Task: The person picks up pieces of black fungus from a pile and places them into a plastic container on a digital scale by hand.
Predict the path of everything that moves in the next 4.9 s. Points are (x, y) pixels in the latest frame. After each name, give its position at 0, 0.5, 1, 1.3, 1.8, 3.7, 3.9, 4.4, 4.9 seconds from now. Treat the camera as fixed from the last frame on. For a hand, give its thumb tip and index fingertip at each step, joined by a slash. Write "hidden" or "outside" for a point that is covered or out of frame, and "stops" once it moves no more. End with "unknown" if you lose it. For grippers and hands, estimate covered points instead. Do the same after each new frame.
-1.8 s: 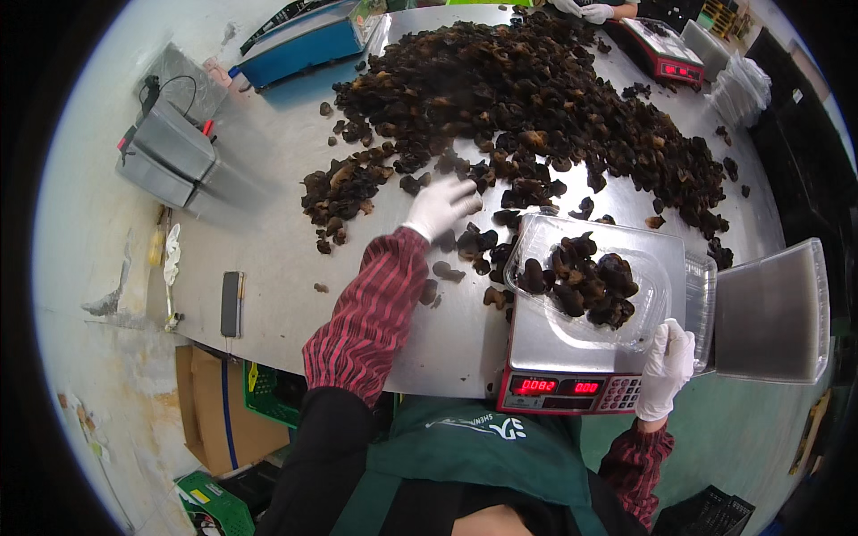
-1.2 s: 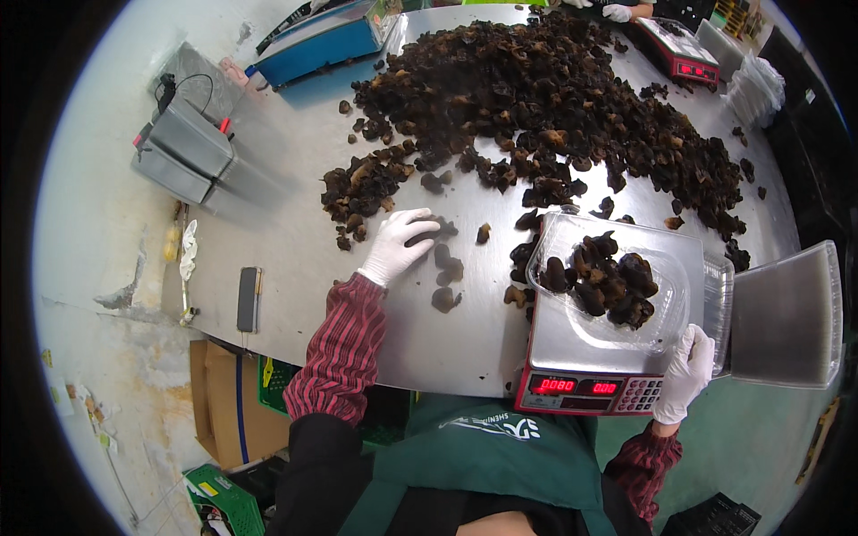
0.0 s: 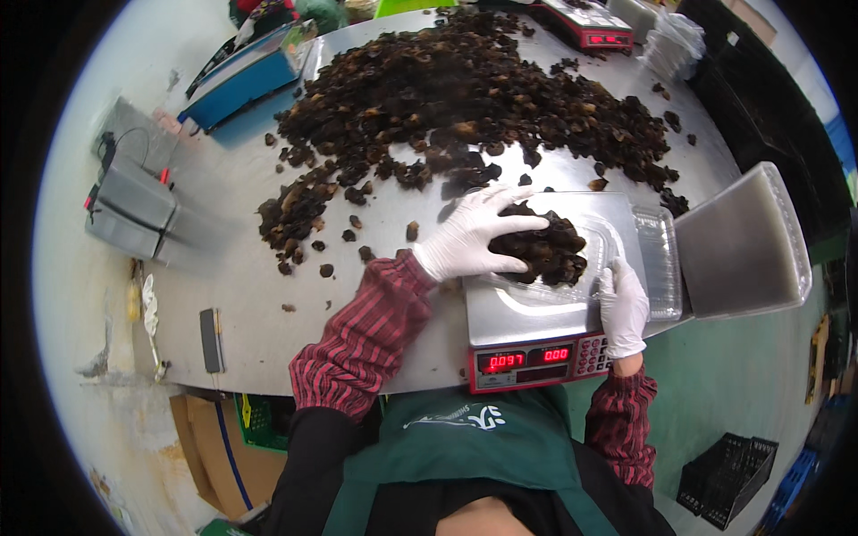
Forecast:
left hand: (517, 265)/(538, 231) (371, 257)/(367, 236) (391, 234)/(383, 198) (406, 222)/(401, 188) (423, 195)/(418, 192) (513, 186)/(522, 178) (398, 229)/(403, 215) (328, 334)/(327, 317) (401, 238)/(409, 231)
right hand: (604, 273)/(614, 260) (637, 275)/(644, 267) (634, 275)/(642, 267) (631, 279)/(638, 271) (631, 286)/(639, 276) (625, 277)/(631, 266) (637, 275)/(641, 265) (654, 272)/(655, 266) (658, 280)/(661, 274)

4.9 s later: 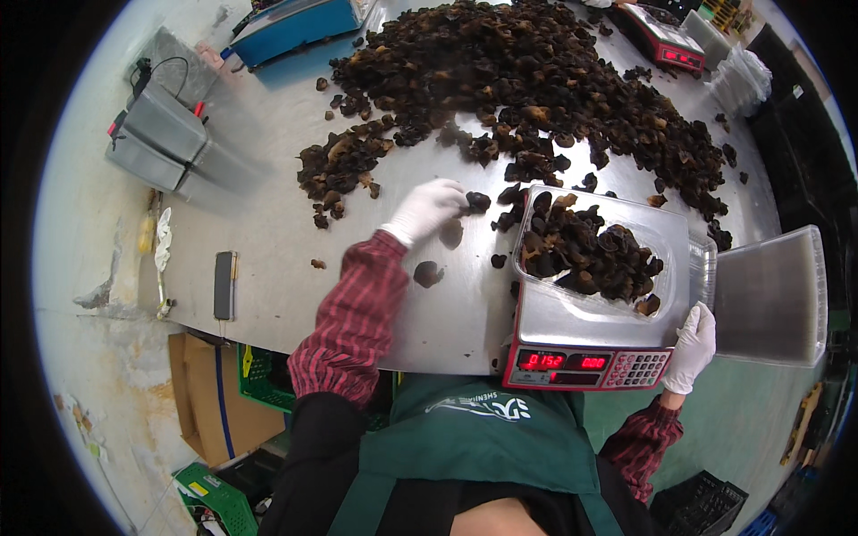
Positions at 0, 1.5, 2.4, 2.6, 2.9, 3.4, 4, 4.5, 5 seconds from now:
round black fungus piece: (428, 273) (428, 273) (428, 273) (431, 272) (461, 237) hidden hidden hidden hidden
light brown fungus piece: hidden (623, 256) (340, 296) (308, 300) stops
left hand: (455, 211)/(464, 206) (600, 249)/(612, 241) (329, 282)/(326, 266) (417, 275)/(420, 260) (461, 244)/(469, 224) (623, 257)/(641, 240) (459, 237)/(464, 217) (521, 190)/(531, 184) (594, 191)/(592, 189)
right hand: (696, 308)/(699, 303) (681, 311)/(686, 301) (678, 303)/(681, 293) (683, 308)/(687, 299) (686, 319)/(689, 311) (681, 319)/(684, 310) (686, 309)/(687, 300) (680, 314)/(683, 305) (612, 326)/(600, 331)

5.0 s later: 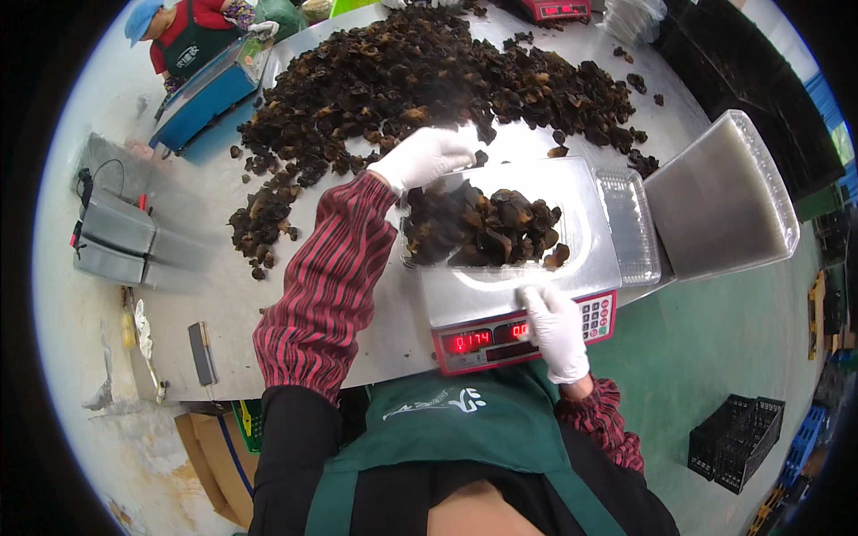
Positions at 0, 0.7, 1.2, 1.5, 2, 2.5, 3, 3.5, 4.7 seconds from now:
clear plastic container: (485, 222) (305, 299) (210, 271) (193, 213) (186, 215) (186, 215) (186, 215) (186, 215) hidden
small heap of fungus scraps: (261, 222) (261, 222) (261, 222) (261, 222) (273, 245) (288, 255) (284, 264) (292, 260) (277, 251)
left hand: (468, 167)/(469, 166) (279, 305)/(284, 309) (203, 289)/(205, 290) (206, 235)/(206, 232) (340, 277)/(329, 248) (283, 242)/(271, 224) (389, 307)/(386, 285) (287, 285)/(280, 273) (305, 252)/(299, 233)
right hand: (527, 288)/(521, 297) (409, 303)/(402, 310) (439, 269)/(427, 277) (463, 251)/(453, 259) (595, 214)/(586, 213) (643, 239)/(647, 248) (646, 241)/(649, 247) (644, 242)/(646, 248) (631, 251)/(627, 258)

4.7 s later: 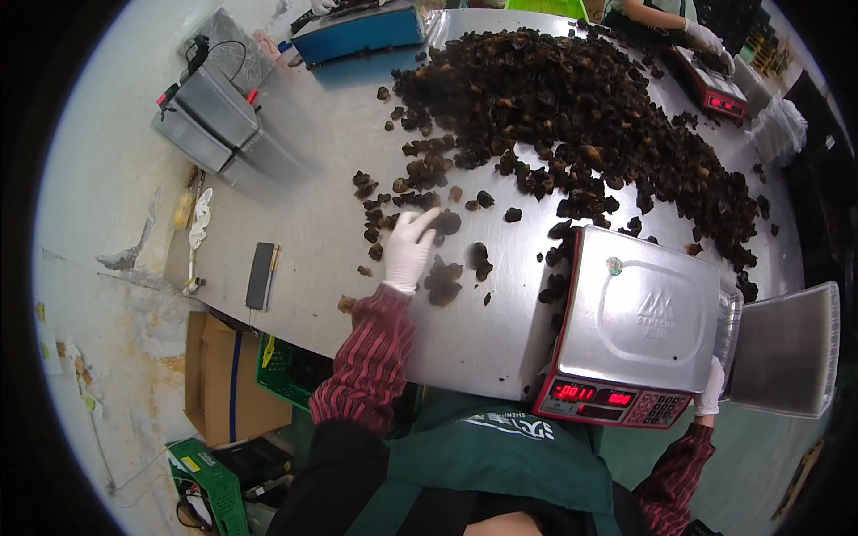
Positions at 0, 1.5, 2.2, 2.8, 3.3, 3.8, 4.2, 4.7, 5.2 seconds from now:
small heap of fungus scraps: (416, 221) (396, 242) (396, 242) (396, 242) (396, 242) (398, 269) (369, 261) (301, 342) hidden
left hand: (433, 231)/(436, 210) (482, 199)/(482, 181) (435, 177)/(421, 163) (575, 241)/(586, 232) (449, 200)/(451, 183) (406, 248)/(416, 237) (369, 243)/(378, 218) (359, 320)/(364, 314) (316, 331)/(314, 312)
right hand: (706, 360)/(699, 363) (694, 336)/(699, 330) (703, 341)/(709, 334) (680, 346)/(687, 341) (699, 340)/(707, 333) (495, 335)/(516, 304) (467, 264)/(506, 259) (356, 323)/(371, 322) (347, 369)/(356, 359)

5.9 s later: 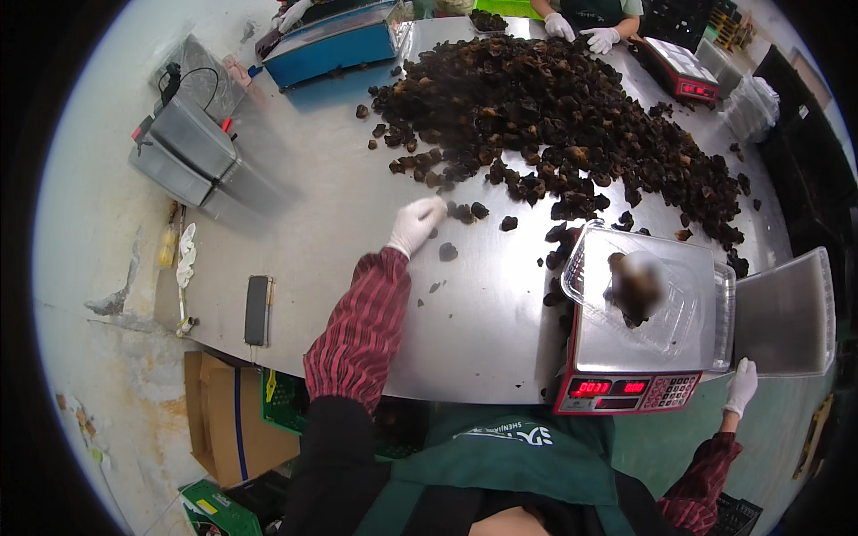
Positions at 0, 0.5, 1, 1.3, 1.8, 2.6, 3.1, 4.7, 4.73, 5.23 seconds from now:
handful of black fungus: hidden hidden (557, 185) (558, 198) (450, 233) (472, 246) (499, 229) (484, 261) stops
left hand: (443, 215)/(442, 208) (426, 307)/(425, 303) (347, 328)/(347, 309) (564, 213)/(579, 188) (483, 195)/(495, 174) (498, 245)/(522, 219) (520, 153)/(521, 126) (466, 284)/(471, 265) (463, 272)/(467, 256) (438, 238)/(438, 220)
right hand: (744, 355)/(741, 365) (723, 339)/(724, 348) (715, 334)/(715, 346) (715, 337)/(714, 347) (715, 348)/(714, 359) (717, 347)/(718, 357) (718, 345)/(718, 356) (720, 330)/(721, 340) stops

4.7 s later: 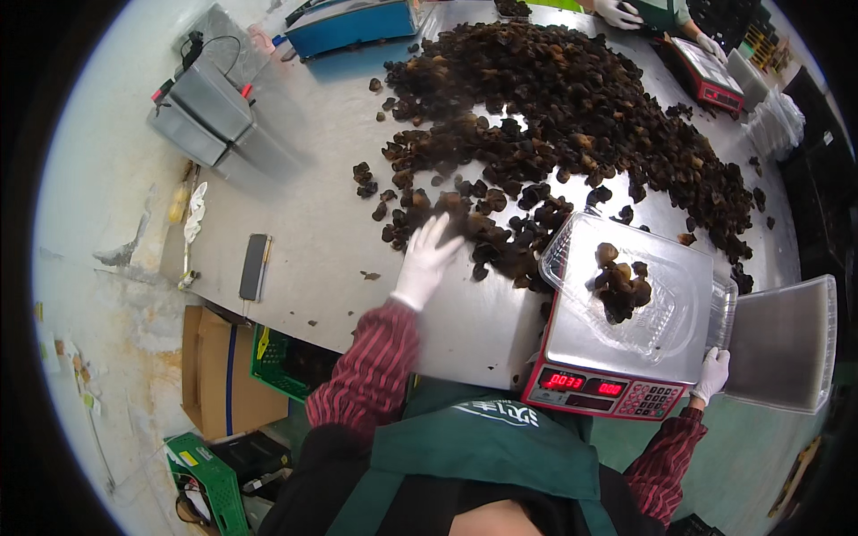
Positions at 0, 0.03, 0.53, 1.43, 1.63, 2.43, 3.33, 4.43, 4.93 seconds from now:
handful of black fungus: (476, 239) (475, 238) (479, 241) (479, 241) (479, 241) (494, 247) (493, 268) (471, 278) (495, 278)
left hand: (455, 260)/(461, 242) (453, 248)/(459, 232) (431, 211)/(432, 193) (334, 300)/(329, 277) (460, 263)/(462, 244) (486, 269)/(488, 261) (492, 296)/(497, 264) (443, 284)/(438, 259) (486, 311)/(503, 271)
right hand: (716, 346)/(715, 356) (716, 345)/(716, 356) (717, 346)/(716, 355) (716, 348)/(715, 359) (717, 345)/(715, 355) (717, 346)/(715, 355) (727, 357)/(723, 362) (679, 355)/(687, 351) (669, 352)/(680, 347)

